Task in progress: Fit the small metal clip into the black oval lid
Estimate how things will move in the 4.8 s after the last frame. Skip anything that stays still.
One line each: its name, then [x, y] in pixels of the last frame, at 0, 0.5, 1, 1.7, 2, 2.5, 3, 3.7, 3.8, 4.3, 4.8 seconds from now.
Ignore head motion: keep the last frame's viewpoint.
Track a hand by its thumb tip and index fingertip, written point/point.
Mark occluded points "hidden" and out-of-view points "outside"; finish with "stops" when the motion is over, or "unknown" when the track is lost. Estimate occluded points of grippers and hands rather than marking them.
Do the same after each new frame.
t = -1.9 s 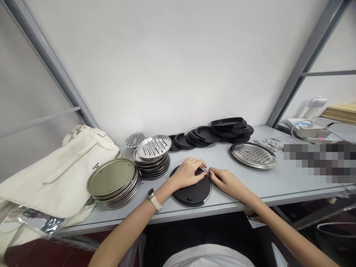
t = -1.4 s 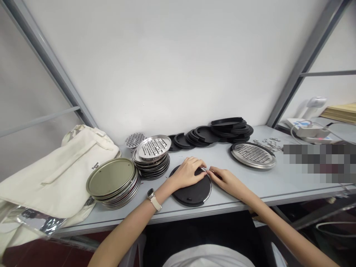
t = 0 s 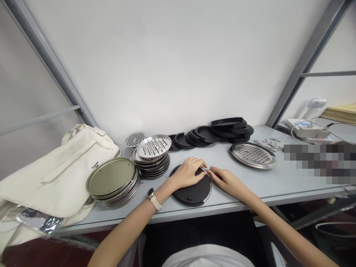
left hand: [207, 173]/[206, 169] [207, 173]/[206, 169] [207, 173]/[206, 170] [207, 173]/[206, 169] [207, 173]/[206, 169] [205, 171]/[207, 169] [204, 171]/[207, 167] [198, 164]/[203, 166] [198, 164]/[204, 166] stops

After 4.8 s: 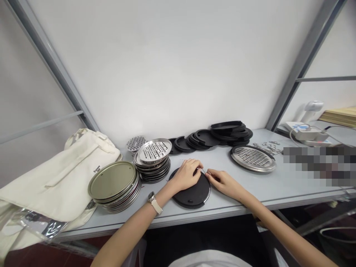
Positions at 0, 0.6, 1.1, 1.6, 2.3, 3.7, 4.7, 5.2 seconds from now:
left hand: [200, 170]/[203, 170] [203, 176]/[206, 173] stops

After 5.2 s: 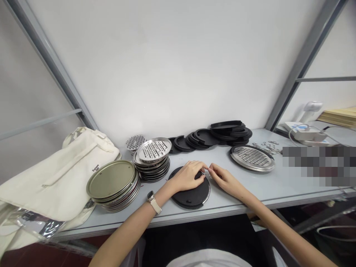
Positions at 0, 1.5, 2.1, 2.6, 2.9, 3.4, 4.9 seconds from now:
right hand: [209, 170]/[213, 177] [207, 174]/[206, 179] [207, 174]/[211, 183] stops

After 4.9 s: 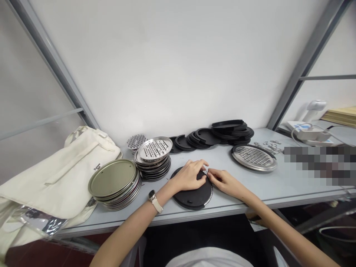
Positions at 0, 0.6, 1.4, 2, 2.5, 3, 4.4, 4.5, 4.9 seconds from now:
right hand: [207, 175]/[212, 182] [207, 175]/[212, 182] [208, 175]/[212, 182] [208, 175]/[211, 182] [208, 173]/[212, 181] [205, 171]/[204, 177] [208, 173]/[203, 176] [208, 173]/[202, 175] [207, 173]/[208, 180]

